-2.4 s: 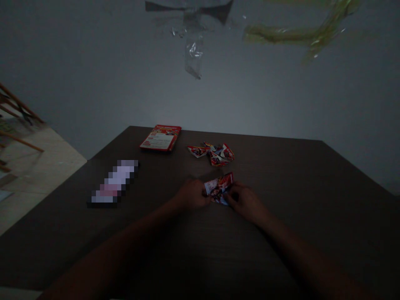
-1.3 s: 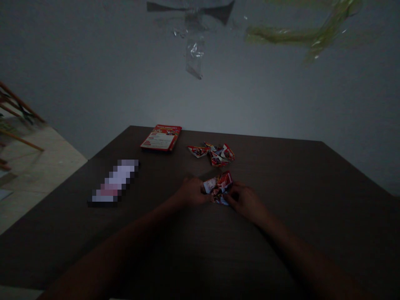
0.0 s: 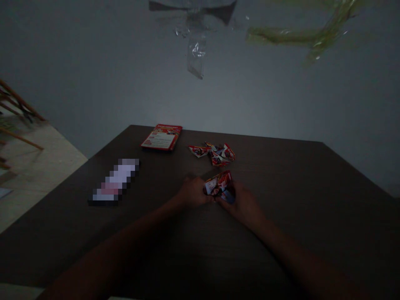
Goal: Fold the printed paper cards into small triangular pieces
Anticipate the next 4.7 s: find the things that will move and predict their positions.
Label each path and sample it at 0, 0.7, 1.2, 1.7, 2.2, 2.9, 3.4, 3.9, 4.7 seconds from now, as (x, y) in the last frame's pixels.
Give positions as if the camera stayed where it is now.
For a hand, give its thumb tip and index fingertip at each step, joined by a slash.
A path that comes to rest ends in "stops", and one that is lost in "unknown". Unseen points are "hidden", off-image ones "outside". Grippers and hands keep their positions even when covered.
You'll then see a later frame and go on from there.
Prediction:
left hand: (216, 200)/(205, 198) (216, 199)/(204, 199) (215, 199)/(205, 199) (215, 200)/(206, 198) (218, 198)/(211, 199) (221, 197)/(212, 196) (222, 198)/(214, 192) unknown
right hand: (220, 199)/(226, 188) (221, 201)/(228, 186) (232, 204)/(237, 193) (238, 205)/(236, 197) (230, 197)/(229, 198) (229, 196)/(230, 198) (228, 196)/(229, 197) (222, 202)/(227, 198) (242, 208)/(239, 202)

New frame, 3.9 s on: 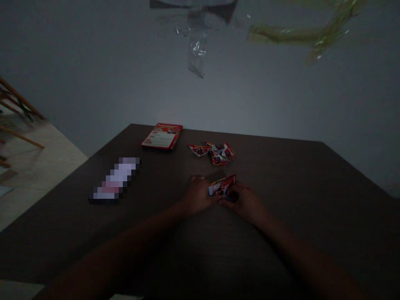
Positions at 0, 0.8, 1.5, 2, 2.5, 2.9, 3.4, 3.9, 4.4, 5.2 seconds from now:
red and blue printed paper card: (223, 188) (224, 191) (223, 186) (222, 185) (222, 187) (223, 190) (224, 191) (222, 189) (227, 196) (228, 201)
right hand: (222, 201)/(227, 197) (241, 207)/(239, 201) (221, 203)/(226, 203) (215, 200)/(225, 203) (223, 204)/(231, 204) (235, 208)/(241, 205) (243, 212)/(247, 206) (236, 206)/(236, 194) (241, 193)/(238, 190) (242, 197)/(234, 195)

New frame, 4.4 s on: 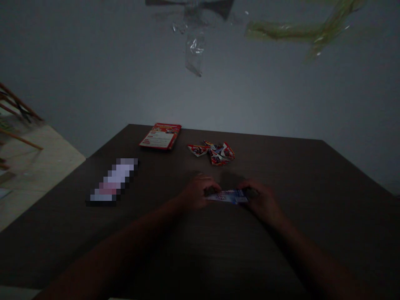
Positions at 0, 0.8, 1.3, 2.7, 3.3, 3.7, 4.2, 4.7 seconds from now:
red and blue printed paper card: (226, 196) (228, 202) (225, 201) (221, 190) stops
left hand: (220, 199)/(219, 192) (208, 194)/(213, 193) (205, 204)/(210, 202) (210, 200)/(204, 198) (212, 196)/(202, 198) stops
right hand: (240, 193)/(237, 190) (241, 197)/(234, 195) (242, 209)/(228, 202) (233, 198)/(235, 202) (232, 196)/(236, 202) (223, 195)/(235, 193) (215, 197)/(230, 187) (228, 196)/(238, 193)

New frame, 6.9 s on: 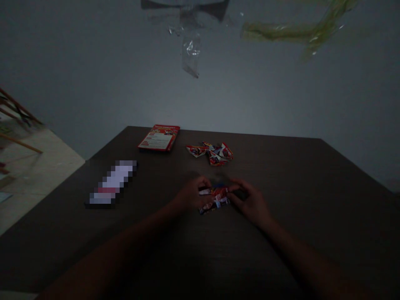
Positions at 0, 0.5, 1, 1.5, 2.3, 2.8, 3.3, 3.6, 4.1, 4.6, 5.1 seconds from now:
red and blue printed paper card: (215, 198) (221, 189) (222, 197) (219, 196) (218, 192) (222, 190) (223, 186) (222, 192) (221, 206) stops
left hand: (215, 199)/(210, 189) (219, 191)/(209, 189) (214, 188)/(212, 178) (210, 182)/(210, 184) (208, 179)/(207, 182) (210, 189)/(211, 182) (213, 191)/(214, 190) (213, 191)/(213, 193) (219, 200)/(216, 201) (219, 196)/(215, 198) (219, 195)/(215, 198)
right hand: (230, 194)/(229, 181) (227, 194)/(226, 184) (231, 193)/(229, 186) (228, 207)/(227, 186) (224, 215)/(223, 195) (228, 209)/(228, 193) (228, 206)/(230, 191) (232, 199)/(236, 185) (233, 196)/(229, 189) (234, 195)/(231, 191) (233, 195)/(231, 192)

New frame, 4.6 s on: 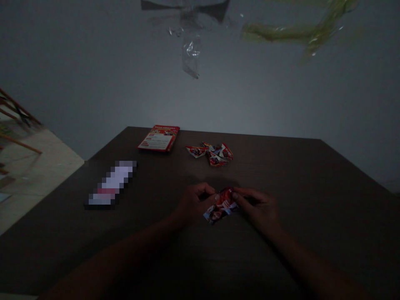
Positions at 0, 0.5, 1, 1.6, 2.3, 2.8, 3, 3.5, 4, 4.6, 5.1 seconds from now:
red and blue printed paper card: (221, 206) (220, 207) (221, 208) (219, 215) (221, 199) (222, 200) (220, 199) (219, 197) (218, 196) (216, 192) (215, 191)
left hand: (219, 197)/(215, 200) (219, 197)/(215, 199) (219, 196)/(215, 197) (220, 200)/(219, 204) (215, 188)/(214, 193) (216, 189)/(215, 195) (216, 189)/(215, 194) (213, 187)/(212, 192) (212, 185)/(211, 190) (210, 182)/(209, 186) (210, 181)/(209, 187)
right hand: (234, 197)/(231, 192) (234, 197)/(231, 193) (233, 195)/(232, 193) (233, 198)/(231, 195) (229, 195)/(229, 203) (239, 188)/(232, 197) (241, 188)/(236, 193) unknown

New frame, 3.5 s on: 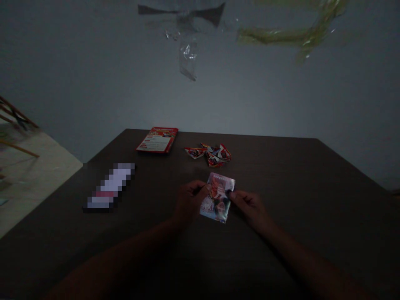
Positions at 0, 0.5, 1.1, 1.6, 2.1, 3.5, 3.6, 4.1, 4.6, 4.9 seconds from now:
left hand: (211, 188)/(211, 193) (210, 186)/(209, 190) (208, 183)/(208, 187) (208, 182)/(208, 188) (207, 182)/(206, 187) (214, 195)/(213, 199) (213, 194)/(211, 198) (207, 194)/(205, 177) (207, 208)/(207, 194) (206, 212)/(209, 194)

